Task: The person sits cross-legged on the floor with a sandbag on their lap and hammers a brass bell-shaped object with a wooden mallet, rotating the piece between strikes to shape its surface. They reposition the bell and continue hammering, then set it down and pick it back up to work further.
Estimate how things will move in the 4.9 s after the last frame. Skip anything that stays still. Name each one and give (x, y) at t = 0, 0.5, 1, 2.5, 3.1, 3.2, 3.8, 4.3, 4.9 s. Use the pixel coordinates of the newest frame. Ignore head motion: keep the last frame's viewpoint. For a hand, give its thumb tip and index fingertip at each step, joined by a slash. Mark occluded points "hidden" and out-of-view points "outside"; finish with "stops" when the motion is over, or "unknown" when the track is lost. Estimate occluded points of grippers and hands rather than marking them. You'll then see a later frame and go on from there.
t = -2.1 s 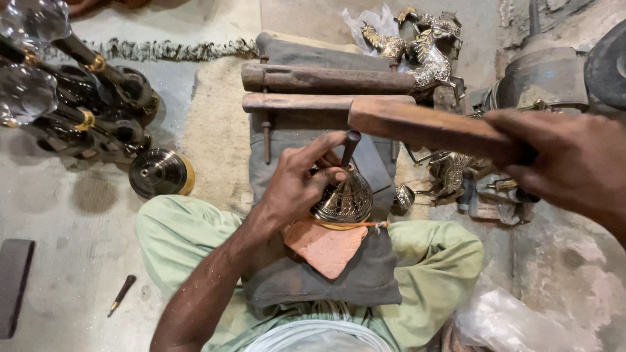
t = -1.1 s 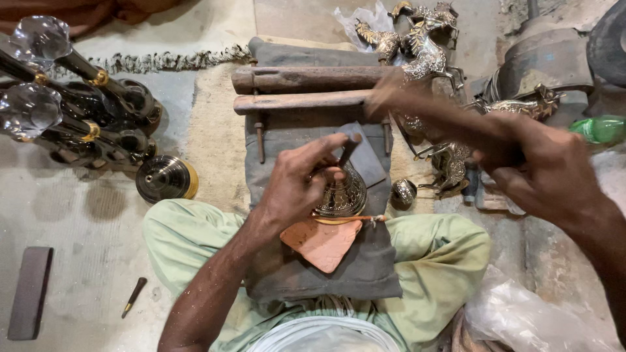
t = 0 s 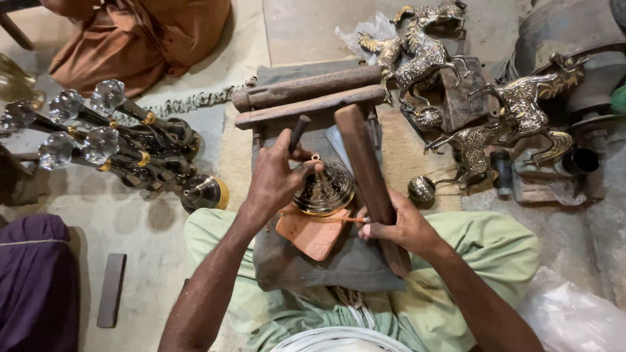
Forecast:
wooden mallet stick: (372, 186) (377, 171) (394, 132) (395, 105) (370, 71) (367, 46) (387, 97) (389, 106) (389, 107)
dark steel chisel: (297, 135) (259, 147) (321, 144) (302, 153) (308, 153) (309, 152) (307, 150) (315, 148) (319, 144)
orange cord: (331, 219) (321, 201) (336, 205) stops
left hand: (320, 164)/(299, 153) (281, 160)/(269, 153) (319, 164)/(318, 127) (316, 163)/(291, 138) (313, 165)/(300, 136) (314, 165)/(300, 134) (309, 166)/(301, 137) (311, 161)/(309, 130) (309, 166)/(310, 126)
right hand: (363, 230)/(361, 198) (369, 207)/(369, 177) (402, 170)/(408, 139) (428, 110)/(407, 76) (416, 96)/(396, 56) (410, 100)/(393, 62) (419, 106)/(399, 76) (421, 109)/(403, 84) (430, 120)/(413, 85)

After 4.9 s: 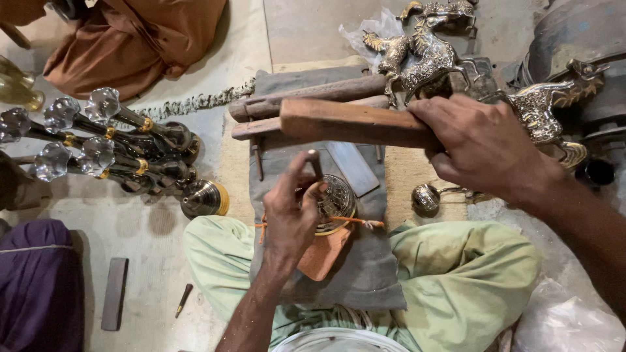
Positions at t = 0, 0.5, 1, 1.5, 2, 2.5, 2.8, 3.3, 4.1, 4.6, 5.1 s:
wooden mallet stick: (391, 128) (395, 144) (391, 142) (400, 155) (374, 138) (363, 113) (355, 106) (367, 88) (390, 138) (400, 124) (407, 131)
dark steel chisel: (317, 166) (318, 171) (314, 175) (308, 184) (295, 165) (291, 161) (294, 163) (301, 169) (298, 171) (312, 167) (267, 159)
left hand: (307, 188)/(307, 149) (311, 187)/(309, 153) (306, 188)/(313, 161) (309, 191)/(312, 175) (292, 180)/(297, 157) (297, 181)/(289, 147) (296, 185)/(291, 151) (294, 182)/(296, 157) (299, 183)/(298, 159) (292, 189)/(309, 152) (284, 176)/(270, 151)
right hand: (435, 143)/(418, 106) (433, 153)/(417, 131) (422, 161)/(405, 116) (430, 157)/(423, 132) (410, 155)/(393, 120) (397, 125)/(372, 96) (402, 127)/(375, 96) (400, 120)/(394, 87) (437, 151)/(418, 112) (432, 140)/(428, 109) (445, 165)/(444, 129)

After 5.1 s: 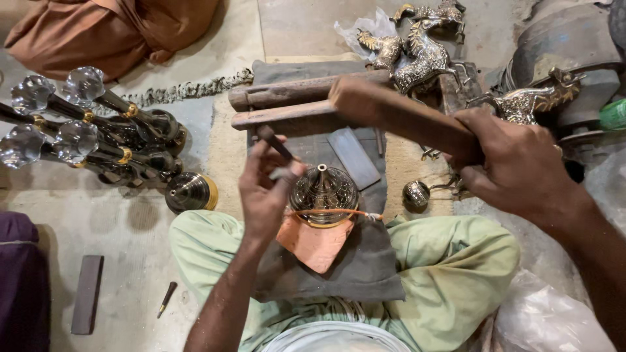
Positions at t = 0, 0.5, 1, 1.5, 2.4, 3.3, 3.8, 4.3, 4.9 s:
wooden mallet stick: (421, 123) (384, 188) (384, 178) (379, 189) (384, 134) (377, 132) (369, 137) (384, 131) (376, 96)
dark steel chisel: (279, 148) (306, 143) (280, 145) (297, 159) (344, 157) (328, 160) (312, 171) (319, 164) (328, 158)
orange cord: (328, 211) (331, 215) (331, 221) (328, 220) (335, 223) stops
left hand: (297, 165)/(282, 140) (324, 173)/(309, 164) (312, 164)/(288, 156) (316, 181)/(308, 158) (326, 174)/(340, 137) (330, 175)/(320, 143) (324, 179)/(299, 157) (321, 178)/(311, 144) (321, 175)/(321, 142)
right hand: (457, 158)/(457, 122) (375, 231)/(374, 200) (375, 220)/(373, 185) (372, 231)/(368, 203) (413, 160)/(407, 119) (438, 146)/(405, 111) (420, 140)/(399, 106) (429, 131)/(401, 106) (422, 136)/(406, 97)

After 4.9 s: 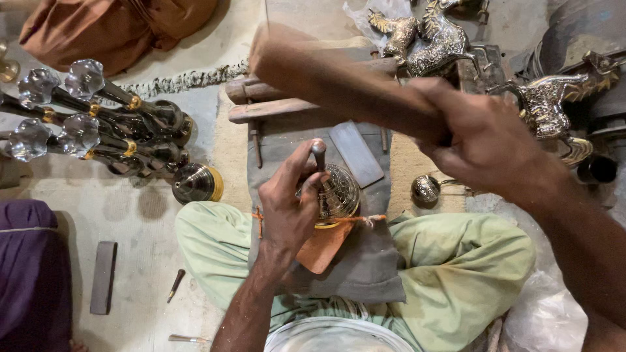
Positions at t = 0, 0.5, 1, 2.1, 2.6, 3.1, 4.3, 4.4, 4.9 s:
wooden mallet stick: (372, 92) (386, 133) (388, 125) (428, 110) (423, 96) (387, 44) (417, 101) (411, 86) (420, 106)
dark steel chisel: (320, 159) (318, 162) (331, 161) (321, 165) (315, 156) (289, 148) (306, 153) (305, 147) (310, 153)
left hand: (314, 176)/(312, 143) (314, 175)/(311, 147) (326, 174)/(320, 136) (297, 178)/(319, 150) (305, 175)/(309, 141) (301, 170)/(286, 131) (304, 168)/(302, 132) (306, 169)/(303, 131) (306, 171)/(306, 136)
right hand: (422, 137)/(404, 93) (443, 148)/(410, 107) (430, 128)/(416, 89) (422, 131)/(429, 101) (433, 121)/(435, 88) (417, 96)/(396, 55) (456, 105)/(439, 70) (456, 104)/(440, 66) (470, 131)/(455, 88)

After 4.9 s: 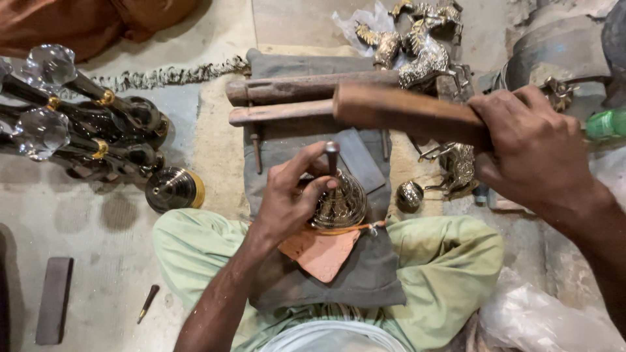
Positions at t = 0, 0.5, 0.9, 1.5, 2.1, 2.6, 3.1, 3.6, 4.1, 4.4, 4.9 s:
wooden mallet stick: (440, 119) (452, 101) (451, 161) (385, 206) (389, 171) (399, 169) (425, 145) (443, 136) (435, 128) (398, 81) (424, 66)
dark steel chisel: (333, 160) (334, 163) (321, 155) (327, 149) (325, 152) (318, 157) (353, 169) (352, 165) (313, 162) (312, 164) (320, 165)
orange cord: (338, 231) (338, 231) (338, 231) (330, 229) (338, 212) (339, 219) stops
left hand: (326, 179)/(331, 144) (321, 181)/(331, 146) (327, 172)/(323, 153) (340, 178)/(333, 164) (348, 181)/(324, 170) (334, 186)/(328, 166) (326, 184)/(353, 151) (325, 183)/(349, 147) (327, 182)/(310, 146) (321, 181)/(305, 147) (329, 182)/(315, 149)
right hand: (488, 144)/(477, 104) (489, 130)/(479, 98) (485, 180)/(486, 147) (379, 247)/(374, 203) (377, 224)/(378, 181) (404, 210)/(414, 175) (453, 171)/(452, 131) (476, 149)/(466, 117) (472, 141)/(458, 103) (444, 114)/(435, 78) (460, 123)/(461, 72)

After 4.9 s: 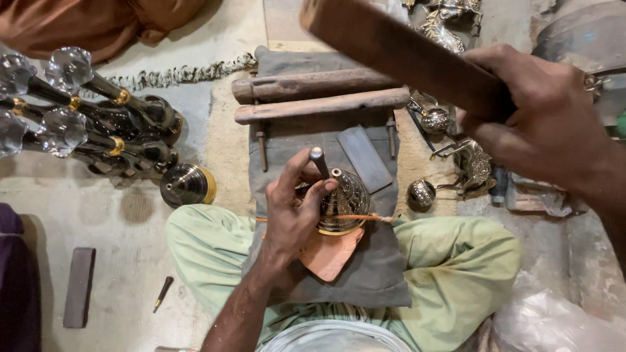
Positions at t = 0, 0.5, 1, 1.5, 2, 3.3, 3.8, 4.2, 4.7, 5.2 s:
wooden mallet stick: (425, 63) (432, 115) (454, 87) (433, 84) (443, 97) (459, 144) (415, 309) stops
dark steel chisel: (321, 164) (322, 160) (330, 166) (330, 162) (332, 163) (278, 154) (317, 144) (315, 145) (348, 132) hidden
engraved brass bell-shaped piece: (342, 202) (342, 202) (342, 202) (342, 202) (342, 202) (342, 202) (346, 207) (339, 205) (393, 190) (489, 267)
left hand: (330, 181)/(315, 148) (332, 180)/(320, 144) (332, 180)/(330, 151) (329, 180)/(327, 148) (328, 183)/(339, 149) (296, 167)/(281, 144) (353, 178)/(305, 164) (353, 177)/(305, 164) (393, 200)/(338, 141) (496, 309)/(479, 231)
right hand: (464, 121)/(465, 68) (481, 133)/(459, 86) (501, 127)/(502, 91) (497, 142)/(492, 107) (485, 151)/(482, 101) (476, 191)/(485, 163) (445, 330)/(427, 285) (510, 302)/(448, 235) (491, 245)/(519, 226) (465, 291)/(526, 242)

